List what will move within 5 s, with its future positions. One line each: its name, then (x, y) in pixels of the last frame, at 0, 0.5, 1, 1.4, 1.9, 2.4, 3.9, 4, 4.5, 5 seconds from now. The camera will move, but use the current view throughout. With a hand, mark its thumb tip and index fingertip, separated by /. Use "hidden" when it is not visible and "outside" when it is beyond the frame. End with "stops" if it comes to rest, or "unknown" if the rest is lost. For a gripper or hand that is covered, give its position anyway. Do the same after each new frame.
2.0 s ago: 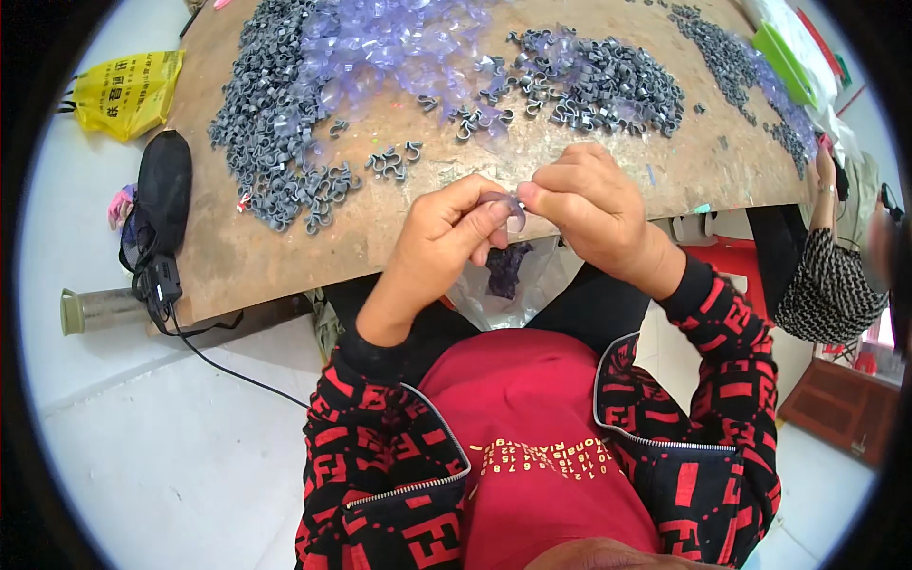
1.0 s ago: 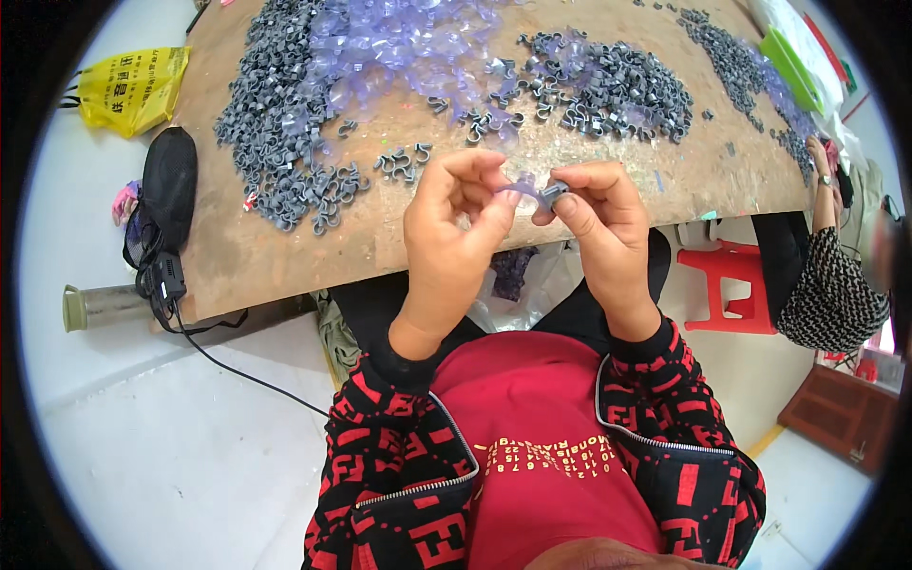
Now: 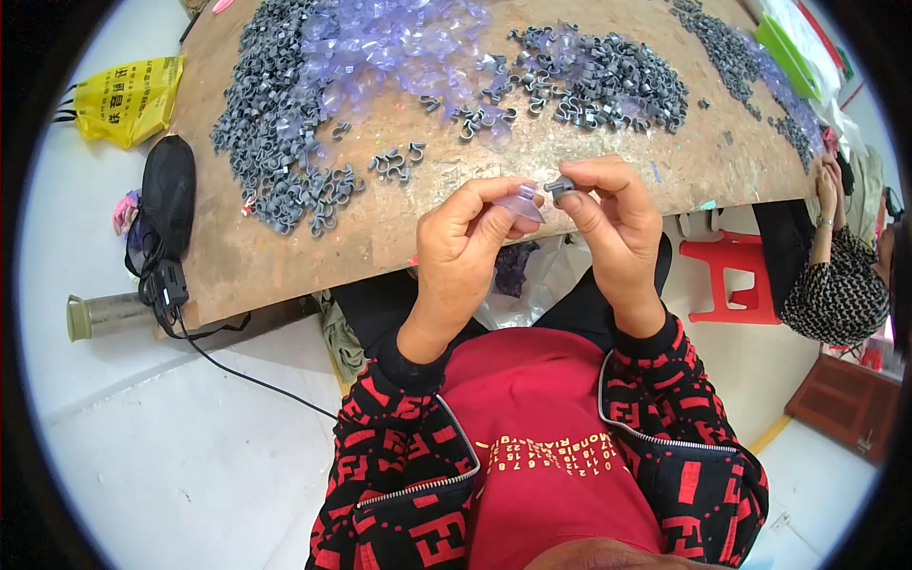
translucent purple plastic piece: (522, 205) (523, 198) (528, 193) (537, 232) (502, 185) (506, 192) hidden hidden hidden hidden
gray plastic clip: (559, 187) (552, 192) (538, 188) (527, 186) (514, 185) (517, 194) hidden hidden hidden hidden
left hand: (517, 202)/(522, 179) (519, 203)/(531, 180) (514, 197)/(524, 182) (526, 220)/(538, 228) (494, 198)/(503, 164) (504, 204)/(500, 179) (521, 205)/(533, 193) (513, 206)/(522, 194) (535, 289)/(547, 263) (478, 203)/(487, 177)
right hand: (561, 205)/(563, 177) (556, 208)/(559, 182) (549, 188)/(551, 173) (569, 232)/(552, 228) (522, 192)/(515, 170) (525, 202)/(522, 185) (528, 198)/(533, 185) (525, 198)/(531, 186) (547, 182)/(538, 179) (521, 123)/(513, 100)

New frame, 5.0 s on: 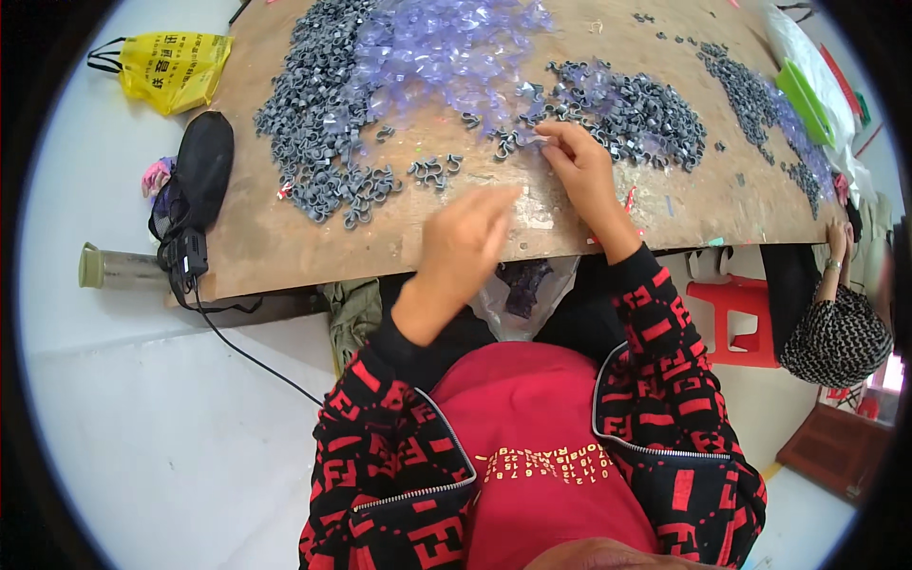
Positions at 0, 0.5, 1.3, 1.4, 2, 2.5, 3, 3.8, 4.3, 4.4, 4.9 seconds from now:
translucent purple plastic piece: hidden (478, 124) (494, 187) (496, 187) (533, 196) (540, 207) (528, 207) (532, 208) (534, 213) (535, 219) (530, 262)
gray plastic clip: hidden (540, 145) (544, 143) (547, 140) (568, 194) (561, 203) (552, 202) (557, 200) (553, 210) (553, 219) (534, 214)
translucent purple plastic piece: (530, 140) (539, 184) stops
left hand: (503, 217)/(513, 194) (481, 137)/(473, 131) (475, 178)/(481, 179) (476, 178)/(483, 177) (537, 216)/(522, 196) (547, 231)/(538, 191) (530, 214)/(525, 187) (527, 212)/(533, 203) (534, 217)/(534, 217) (535, 220)/(536, 225) (533, 263)/(538, 258)
right hand: (547, 149)/(542, 127) (552, 188)/(548, 168) (548, 148)/(540, 131) (554, 147)/(545, 124) (564, 207)/(570, 178) (564, 218)/(569, 198) (556, 217)/(559, 196) (557, 219)/(560, 198) (559, 218)/(566, 203) (562, 220)/(568, 207) (561, 271)/(555, 262)

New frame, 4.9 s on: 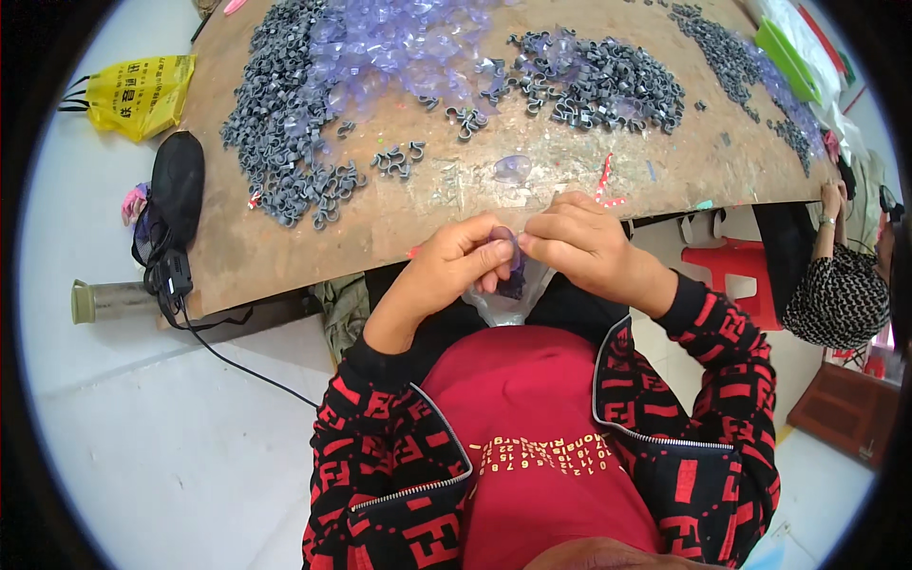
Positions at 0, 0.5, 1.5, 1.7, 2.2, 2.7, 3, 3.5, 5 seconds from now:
translucent purple plastic piece: (507, 244) (477, 193) (482, 192) (482, 195) (475, 177) (492, 197) (501, 208) (520, 205) hidden
gray plastic clip: (507, 193) (495, 191) (491, 189) (493, 192) (495, 176) (504, 193) (509, 203) hidden hidden
translucent purple plastic piece: (513, 168) (513, 168) (513, 168) (513, 168) (513, 168) (513, 168) (513, 168) (513, 168) (494, 198)
left hand: (511, 245)/(516, 238) (487, 208)/(469, 186) (494, 205)/(478, 187) (494, 207)/(480, 186) (479, 186)/(466, 174) (506, 222)/(497, 197) (509, 213)/(502, 193) (525, 214)/(518, 200) (474, 203)/(496, 200)
right hand: (541, 251)/(532, 242) (514, 179)/(505, 156) (501, 190)/(502, 180) (501, 190)/(503, 179) (493, 207)/(476, 172) (513, 212)/(510, 198) (518, 201)/(518, 193) (533, 202)/(538, 197) (530, 218)/(523, 211)

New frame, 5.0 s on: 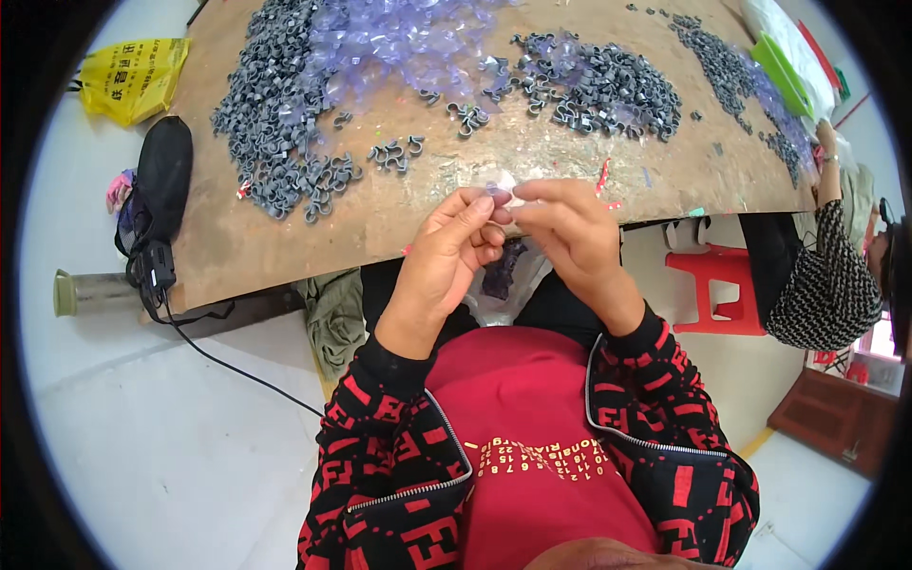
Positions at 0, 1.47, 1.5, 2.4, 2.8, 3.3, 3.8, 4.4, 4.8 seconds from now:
translucent purple plastic piece: (494, 195) (442, 192) (444, 193) (444, 192) (511, 204) (508, 199) (511, 205) (508, 203) (516, 207)
gray plastic clip: hidden hidden hidden (525, 135) (532, 166) (556, 174) (529, 188) stops
left hand: (475, 199)/(496, 197) (442, 199)/(443, 198) (442, 198)/(444, 198) (441, 197)/(441, 196) (505, 206)/(510, 201) (498, 198)/(505, 200) (489, 202)/(503, 203) (480, 195)/(495, 191) (491, 199)/(498, 192)
right hand: (530, 216)/(525, 209) (508, 115)/(495, 107) (510, 117)/(497, 108) (536, 142)/(527, 129) (537, 173)/(532, 154) (554, 184)/(552, 154) (534, 201)/(523, 172) (543, 206)/(535, 181) (538, 206)/(533, 182)

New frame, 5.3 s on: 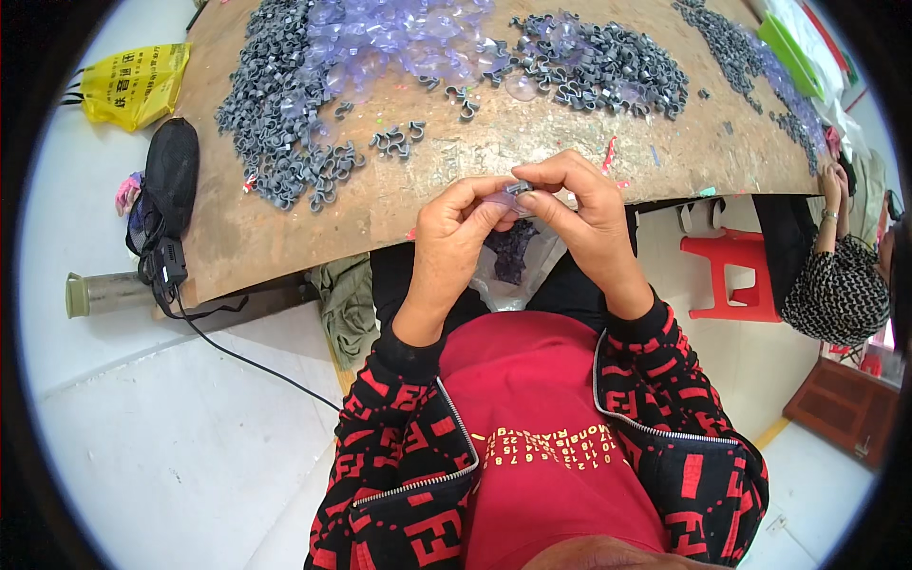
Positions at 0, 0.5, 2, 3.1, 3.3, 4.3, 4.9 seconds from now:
translucent purple plastic piece: (504, 201) (504, 201) (513, 229) (499, 179) (503, 179) stops
left hand: (503, 199)/(511, 186) (503, 204)/(505, 192) (506, 227)/(513, 231) (498, 192)/(494, 163) (498, 189)/(493, 168) (504, 192)/(503, 176) (510, 196)/(509, 185)
right hand: (527, 200)/(520, 172) (533, 196)/(524, 170) (547, 229)/(524, 217) (518, 188)/(514, 167) (518, 187)/(515, 165) (525, 179)/(524, 168) (526, 188)/(532, 177)

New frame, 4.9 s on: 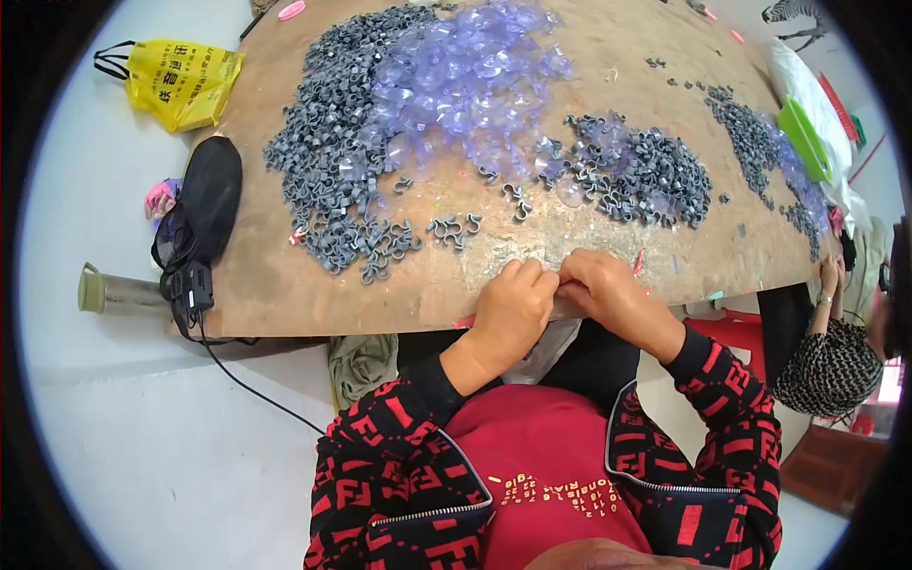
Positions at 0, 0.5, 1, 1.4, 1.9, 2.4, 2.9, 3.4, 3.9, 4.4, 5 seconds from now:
translucent purple plastic piece: (570, 192) (570, 192) (575, 194) (578, 196) (506, 264) (505, 248) (528, 258) (535, 275) (538, 277) (536, 271) (540, 285)
gray plastic clip: (522, 212) (522, 212) (522, 212) (522, 212) (522, 212) (548, 227) (542, 263) (566, 267) (559, 273) (581, 266) (565, 283)
left hand: (547, 296)/(548, 288) (540, 294)/(544, 279) (540, 348)/(555, 321) (562, 354)/(574, 335) (501, 265)/(501, 245) (497, 254)/(502, 233) (523, 260)/(529, 242) (529, 272)/(532, 260) (536, 280)/(535, 267) (535, 274)/(547, 263) (543, 287)/(544, 268)
right hand: (562, 292)/(569, 282) (563, 296)/(563, 285) (543, 218)/(537, 202) (574, 197)/(575, 184) (532, 230)/(531, 213) (562, 231)/(550, 217) (549, 272)/(543, 248) (563, 278)/(560, 251) (562, 281)/(560, 258) (583, 278)/(587, 248) (567, 291)/(569, 269)

